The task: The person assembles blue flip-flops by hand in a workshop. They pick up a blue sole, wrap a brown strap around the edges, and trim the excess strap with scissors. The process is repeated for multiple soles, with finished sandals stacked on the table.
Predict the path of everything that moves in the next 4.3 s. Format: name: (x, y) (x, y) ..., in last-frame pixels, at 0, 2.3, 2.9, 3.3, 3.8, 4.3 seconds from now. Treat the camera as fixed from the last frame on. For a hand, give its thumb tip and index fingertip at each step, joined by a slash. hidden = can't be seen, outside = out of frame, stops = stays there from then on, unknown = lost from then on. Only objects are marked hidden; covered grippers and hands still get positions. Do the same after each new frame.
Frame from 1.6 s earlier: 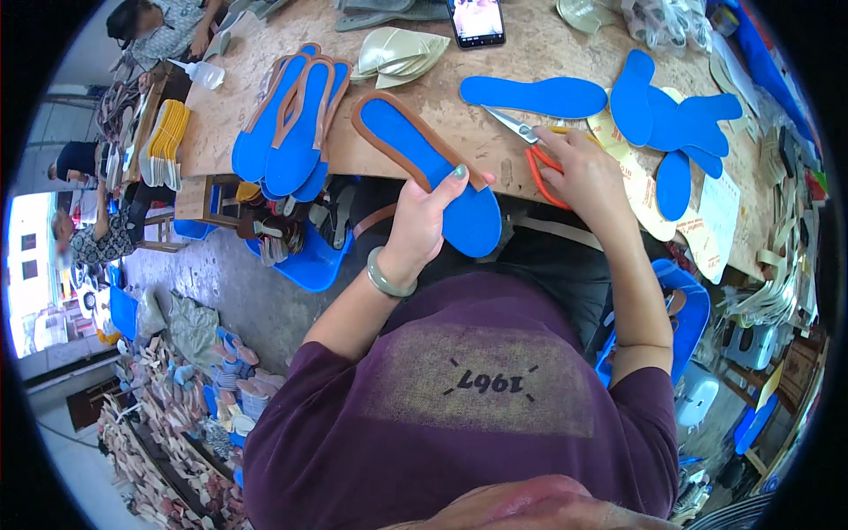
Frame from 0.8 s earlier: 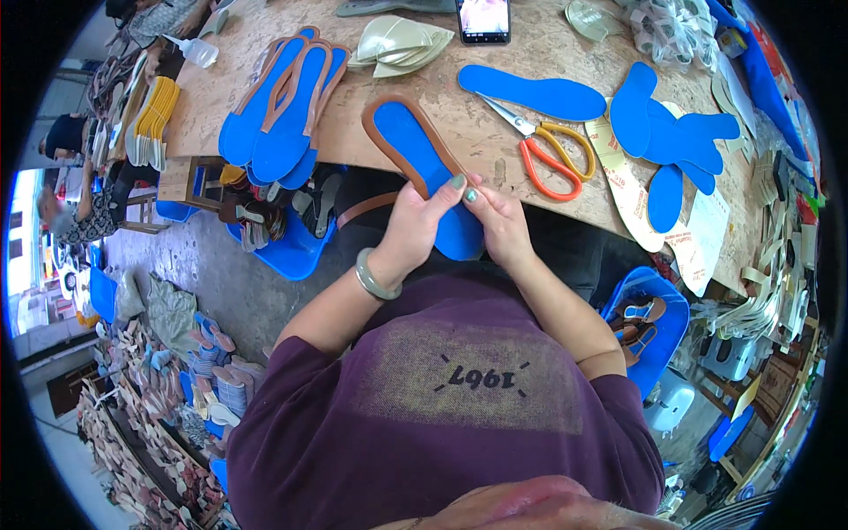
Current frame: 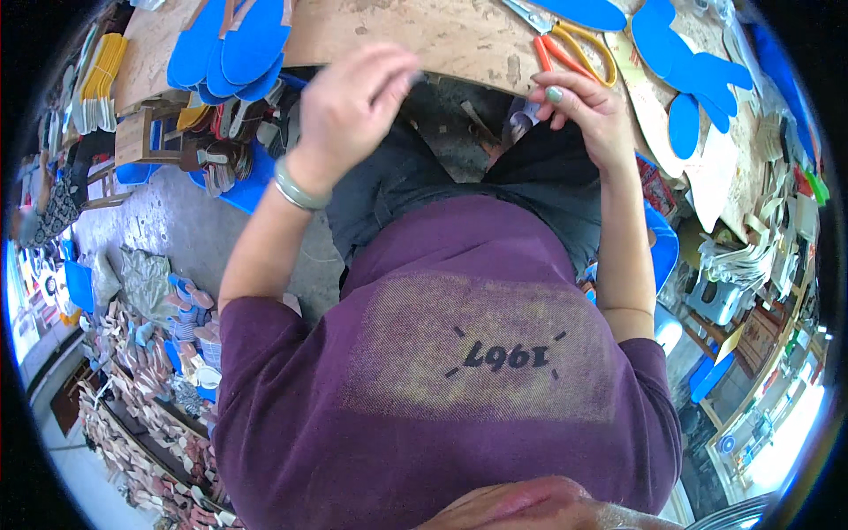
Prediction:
brown strap: hidden (468, 148) (498, 155) (484, 168) (455, 76) (486, 78)
left hand: (401, 73)/(406, 59) (454, 91)/(449, 89) (484, 110)/(489, 105) (467, 165)/(468, 159) (451, 71)/(472, 75) (481, 70)/(502, 70)
right hand: (553, 90)/(535, 77) (507, 170)/(521, 141) (500, 132)/(502, 129) (509, 115)/(489, 117) (481, 131)/(454, 131) (517, 100)/(487, 85)

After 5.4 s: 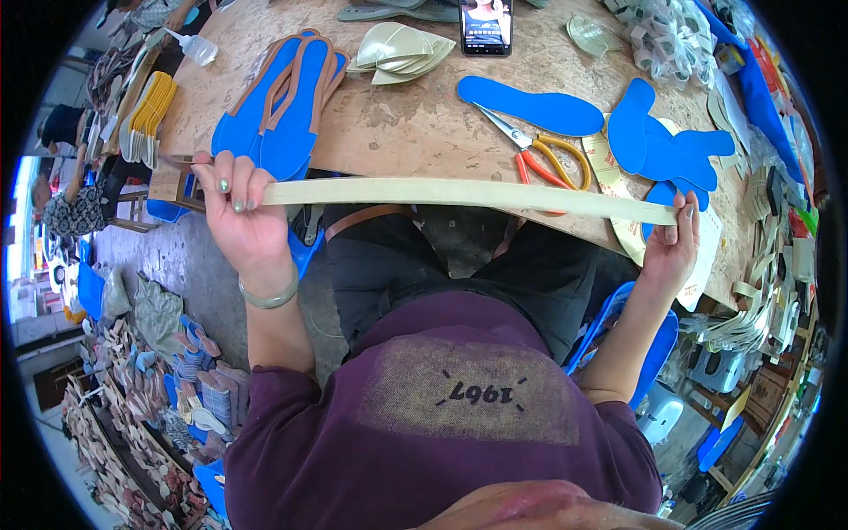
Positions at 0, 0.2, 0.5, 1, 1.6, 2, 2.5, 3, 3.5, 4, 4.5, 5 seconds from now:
blue sole: (531, 106) (531, 106) (531, 106) (532, 102) (498, 135) (427, 189) (457, 211) (488, 237) (488, 245) (498, 254) (493, 262) (457, 170)
brown strap: (464, 192) (515, 219) (545, 231) (544, 217) (543, 226) (511, 192) (510, 200) (506, 213) (502, 226) (505, 225) (513, 243) (521, 205)
left hand: (192, 173)/(203, 165) (320, 191)/(337, 207) (460, 219)/(464, 200) (554, 121)/(554, 87) (502, 116)/(504, 94) (416, 145)/(454, 134) (456, 196)/(473, 185) (474, 253)/(490, 232) (475, 262)/(492, 242) (485, 272)/(502, 248) (479, 269)/(498, 251) (448, 144)/(474, 134)
right hand: (694, 212)/(693, 191) (706, 242)/(718, 208) (648, 225)/(657, 204) (542, 188)/(545, 179) (546, 184)/(545, 165) (515, 150)/(504, 132) (506, 173)/(502, 145) (518, 218)/(518, 199) (510, 226)/(495, 215) (511, 210)/(498, 217) (628, 167)/(609, 165) (568, 153)/(560, 133)

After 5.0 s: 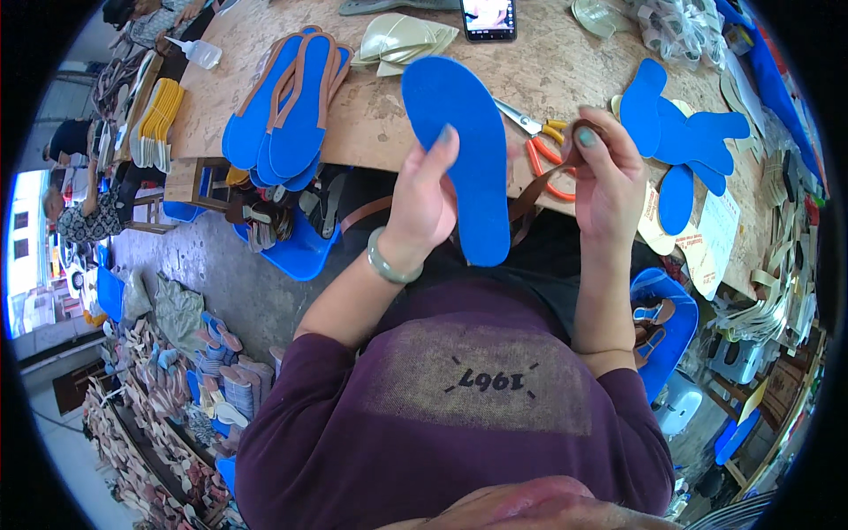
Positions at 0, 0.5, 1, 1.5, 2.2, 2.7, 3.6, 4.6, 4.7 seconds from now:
blue sole: (466, 159) (464, 145) (464, 149) (455, 156) (303, 193) (316, 218) (463, 144) (455, 145) (456, 149)
brown strap: (533, 192) (516, 168) (514, 169) (519, 193) (482, 173) (515, 195) (519, 144) (509, 166) (512, 169)
left hand: (455, 133)/(482, 122) (460, 134)/(465, 114) (459, 144)/(466, 122) (452, 144)/(467, 128) (276, 170)/(287, 145) (299, 205)/(307, 182) (453, 114)/(466, 103) (456, 143)/(463, 119) (460, 156)/(467, 127)
right hand: (578, 138)/(569, 117) (520, 133)/(512, 123) (513, 142)/(506, 133) (540, 131)/(533, 125) (660, 227)/(655, 215) (725, 232)/(728, 225) (525, 123)/(518, 109) (515, 137)/(511, 137) (507, 145)/(505, 144)

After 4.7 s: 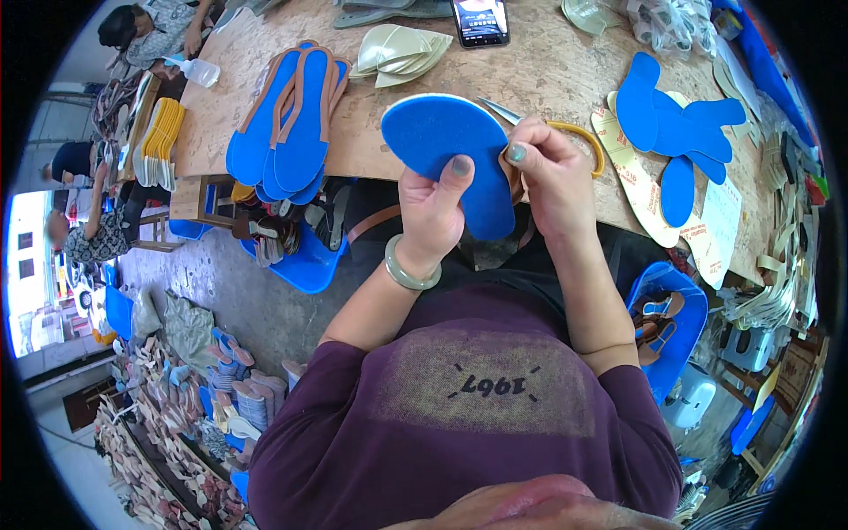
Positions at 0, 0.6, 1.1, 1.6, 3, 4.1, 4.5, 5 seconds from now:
blue sole: (457, 156) (425, 158) (397, 154) (404, 149) (474, 163) (463, 170) (452, 174) (456, 182)
brown strap: (513, 172) (468, 152) (439, 148) (430, 133) (478, 154) (439, 85) (424, 92) (426, 110)
left hand: (461, 163)/(467, 134) (421, 133)/(453, 106) (384, 129)/(415, 97) (438, 135)/(445, 122) (475, 177)/(461, 168) (443, 108)/(469, 102) (431, 117)/(457, 120) (471, 144)/(443, 109)
right hand: (506, 149)/(505, 148) (483, 158)/(475, 143) (469, 175)/(460, 169) (467, 166)/(460, 157) (497, 149)/(494, 137) (493, 150)/(488, 139) (478, 166)/(472, 153) (469, 173)/(463, 158)

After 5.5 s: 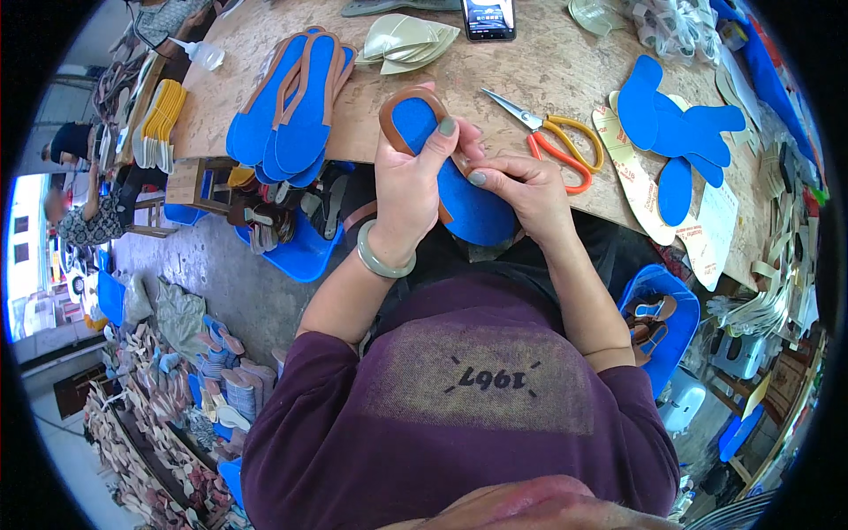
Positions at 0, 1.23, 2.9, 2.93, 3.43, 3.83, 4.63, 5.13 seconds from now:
blue sole: (448, 170) (418, 142) (379, 103) (376, 103) (416, 131) (467, 204) (429, 114) (345, 92)
orange and yellow scissors: (546, 134) (546, 134) (546, 139) (548, 140) (508, 208) (470, 163) (568, 124) (568, 124)
brown strap: (413, 93) (404, 85) (375, 72) (371, 71) (464, 100) (508, 204) (437, 73) (346, 68)
left hand: (452, 122)/(431, 87) (431, 129)/(447, 119) (396, 99)/(410, 92) (396, 99)/(408, 92) (426, 131)/(418, 109) (446, 172)/(441, 149) (457, 141)/(473, 129) (361, 115)/(342, 86)
right hand: (476, 177)/(470, 166) (486, 157)/(480, 150) (562, 167)/(563, 122) (563, 171)/(564, 126) (524, 284)/(499, 194) (472, 226)/(483, 177) (489, 141)/(479, 158) (434, 173)/(432, 138)

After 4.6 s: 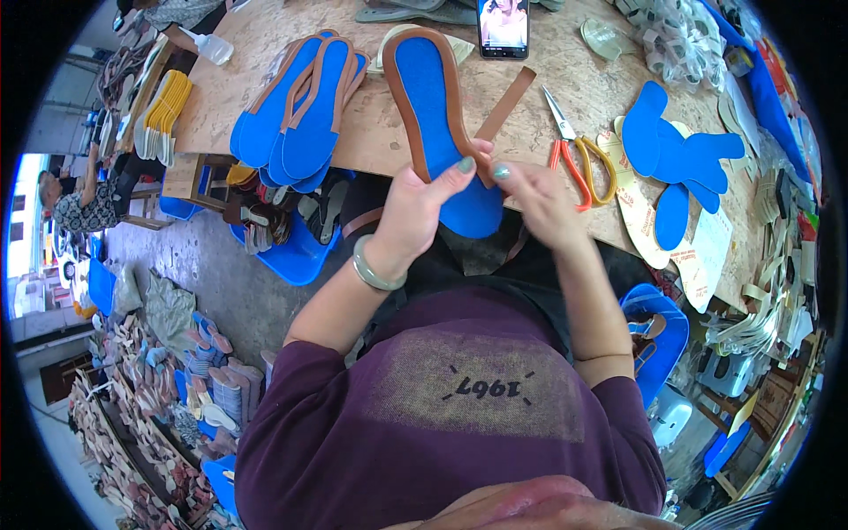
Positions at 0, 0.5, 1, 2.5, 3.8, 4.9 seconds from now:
blue sole: (441, 132) (357, 103) (301, 121) stops
brown strap: (452, 93) (362, 79) (327, 99) stops
brown strap: (363, 220) (363, 220) (400, 211) (489, 247) (432, 185) (477, 227)
clear backing film strip: hidden hidden hidden hidden (522, 209) (474, 200)
left hand: (466, 161)/(482, 150) (372, 128)/(353, 96) (388, 216)/(388, 203) (510, 239)/(513, 181) (330, 146)/(352, 153) (464, 177)/(497, 172)
right hand: (497, 163)/(485, 178) (440, 189)/(439, 155) (458, 263)/(441, 258) (535, 243)/(507, 208) (584, 232)/(569, 226) (504, 223)/(512, 183)

